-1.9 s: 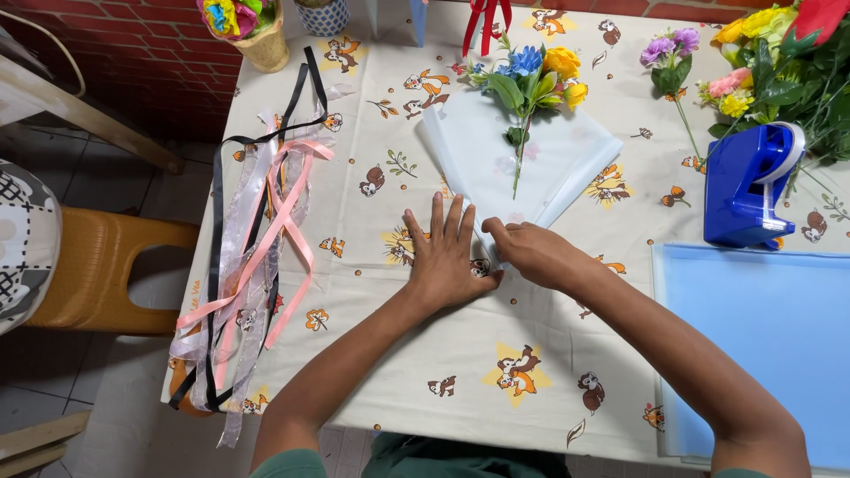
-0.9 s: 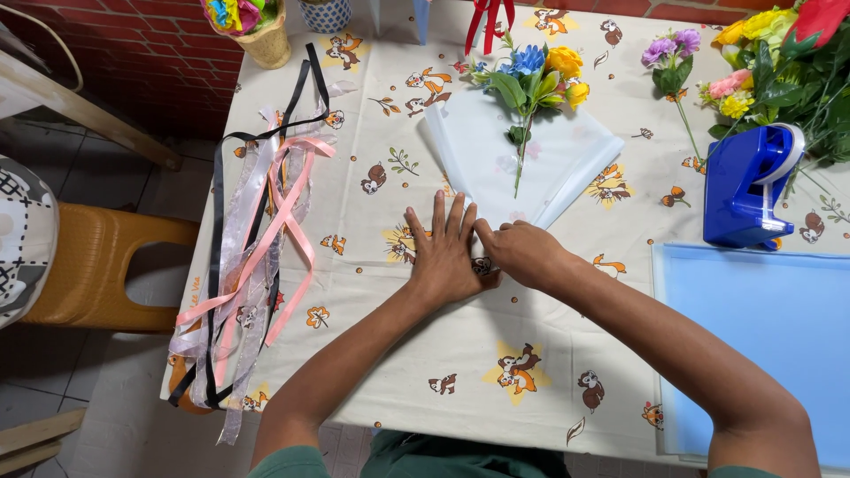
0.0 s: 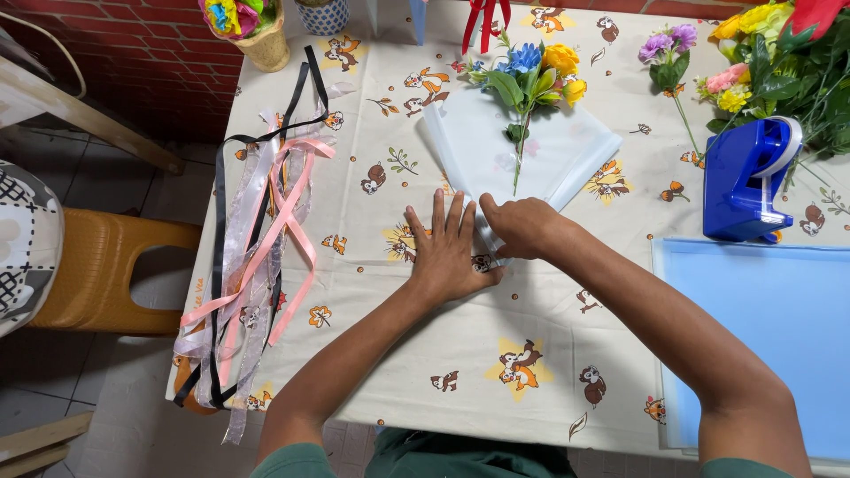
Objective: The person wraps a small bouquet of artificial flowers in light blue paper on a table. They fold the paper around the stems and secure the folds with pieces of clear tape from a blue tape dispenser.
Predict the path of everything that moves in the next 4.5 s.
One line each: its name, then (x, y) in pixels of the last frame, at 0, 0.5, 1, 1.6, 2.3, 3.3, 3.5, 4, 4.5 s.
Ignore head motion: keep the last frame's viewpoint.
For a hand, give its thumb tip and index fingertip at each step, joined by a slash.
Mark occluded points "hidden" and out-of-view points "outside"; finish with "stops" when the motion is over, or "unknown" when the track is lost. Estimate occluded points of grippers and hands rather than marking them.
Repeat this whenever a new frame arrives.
right hand: (505, 249)/(493, 214) (507, 245)/(512, 206) (529, 270)/(509, 260) (523, 276)/(497, 261) (532, 271)/(517, 252) (527, 275)/(503, 258) (526, 274)/(501, 256) (528, 273)/(499, 256) (494, 249)/(486, 235)

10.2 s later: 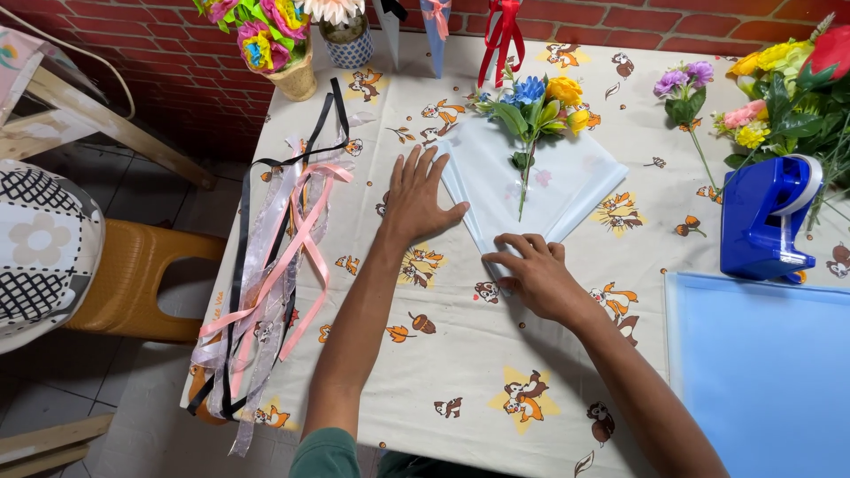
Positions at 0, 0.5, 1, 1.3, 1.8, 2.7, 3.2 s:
right hand: (502, 282)/(485, 261) (502, 282)/(485, 261) (503, 283)/(487, 261) (507, 276)/(491, 259) (618, 207)/(615, 186) (793, 239)/(794, 243) (793, 261)/(784, 270)

